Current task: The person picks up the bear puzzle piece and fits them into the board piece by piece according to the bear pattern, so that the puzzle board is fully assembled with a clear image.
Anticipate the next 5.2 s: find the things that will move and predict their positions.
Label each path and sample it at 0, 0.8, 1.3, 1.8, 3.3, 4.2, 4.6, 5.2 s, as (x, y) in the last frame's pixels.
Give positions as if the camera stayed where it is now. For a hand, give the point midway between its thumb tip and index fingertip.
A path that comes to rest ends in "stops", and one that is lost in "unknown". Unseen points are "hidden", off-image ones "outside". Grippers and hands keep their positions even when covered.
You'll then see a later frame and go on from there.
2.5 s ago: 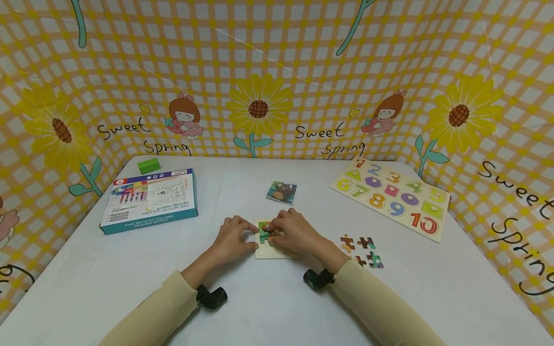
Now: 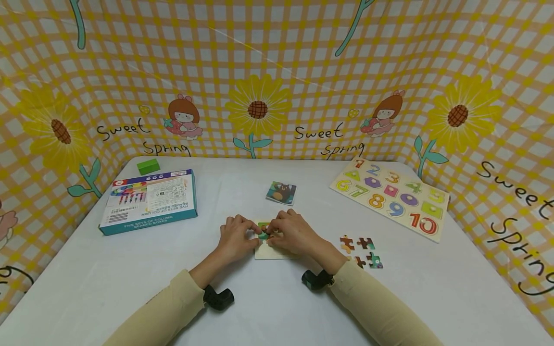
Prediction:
brown and orange bear chest puzzle piece: (347, 243) (347, 243) (347, 243) (347, 243) (337, 241) (292, 238) (282, 236) (277, 236)
right hand: (283, 238) (326, 229) (355, 237) (363, 242) (355, 238) (311, 235) (302, 234) (297, 235)

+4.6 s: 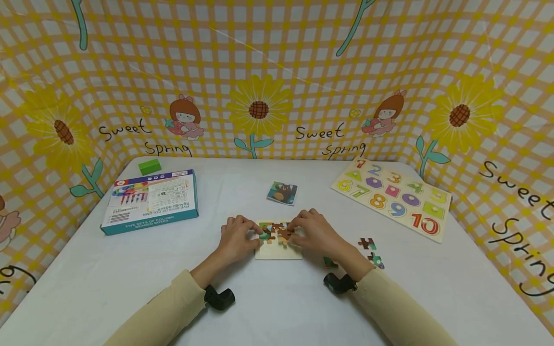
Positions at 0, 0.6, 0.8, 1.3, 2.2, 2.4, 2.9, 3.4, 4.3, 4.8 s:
left hand: (276, 237) (277, 237) (277, 237) (277, 237) (288, 237) stops
right hand: (302, 234) (298, 235) (297, 235) (296, 236) (297, 237) (296, 236) (297, 237) (298, 237) (357, 236) (380, 242)

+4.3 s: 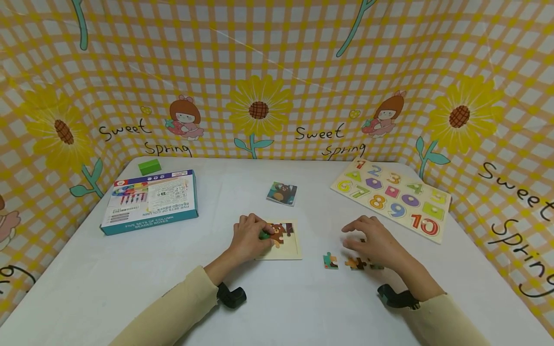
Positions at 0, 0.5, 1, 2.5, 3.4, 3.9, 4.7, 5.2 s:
dark brown and green puzzle piece: (366, 244) (366, 244) (366, 244) (353, 238) (303, 236) (292, 237) stops
right hand: (357, 237) (379, 243) (385, 243) (372, 238) (324, 236) (312, 236) (308, 237) (307, 237)

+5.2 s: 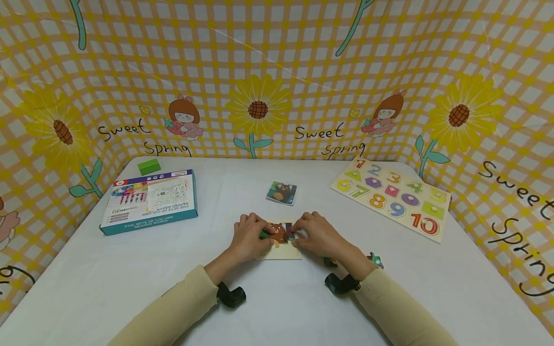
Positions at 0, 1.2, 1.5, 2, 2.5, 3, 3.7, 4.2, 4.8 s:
left hand: (287, 237) (298, 237) (298, 237) (298, 236) (281, 238) (275, 248) stops
right hand: (307, 237) (307, 236) (308, 236) (308, 237) (307, 237) (307, 237) (308, 234) (328, 241) (346, 257)

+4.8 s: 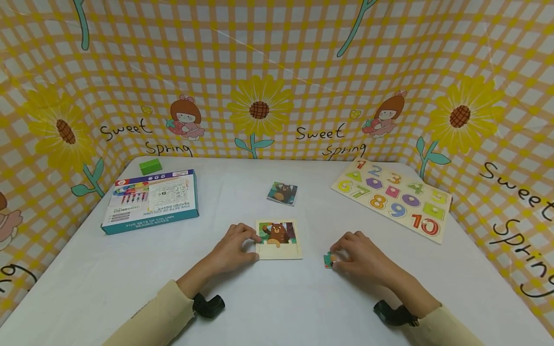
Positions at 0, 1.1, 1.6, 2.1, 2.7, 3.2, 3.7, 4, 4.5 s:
teal and orange corner puzzle piece: (330, 259) (330, 260) (324, 257) (299, 249) (273, 248) (267, 248) stops
right hand: (347, 257) (349, 261) (343, 257) (318, 249) (295, 247) (288, 248) stops

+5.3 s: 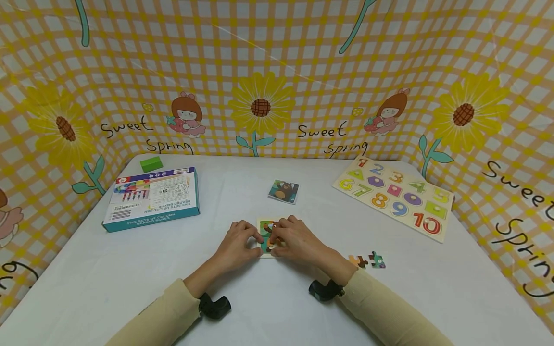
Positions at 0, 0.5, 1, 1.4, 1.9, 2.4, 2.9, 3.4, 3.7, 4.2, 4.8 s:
orange and brown bear belly puzzle piece: (357, 260) (357, 260) (357, 260) (357, 260) (357, 260) (357, 260) (356, 262) (356, 261) (356, 261) (346, 253) (304, 242)
right hand: (287, 248) (287, 247) (292, 247) (316, 246) (348, 253) (366, 260) (373, 261) (373, 261) (374, 261) (365, 252) (323, 241)

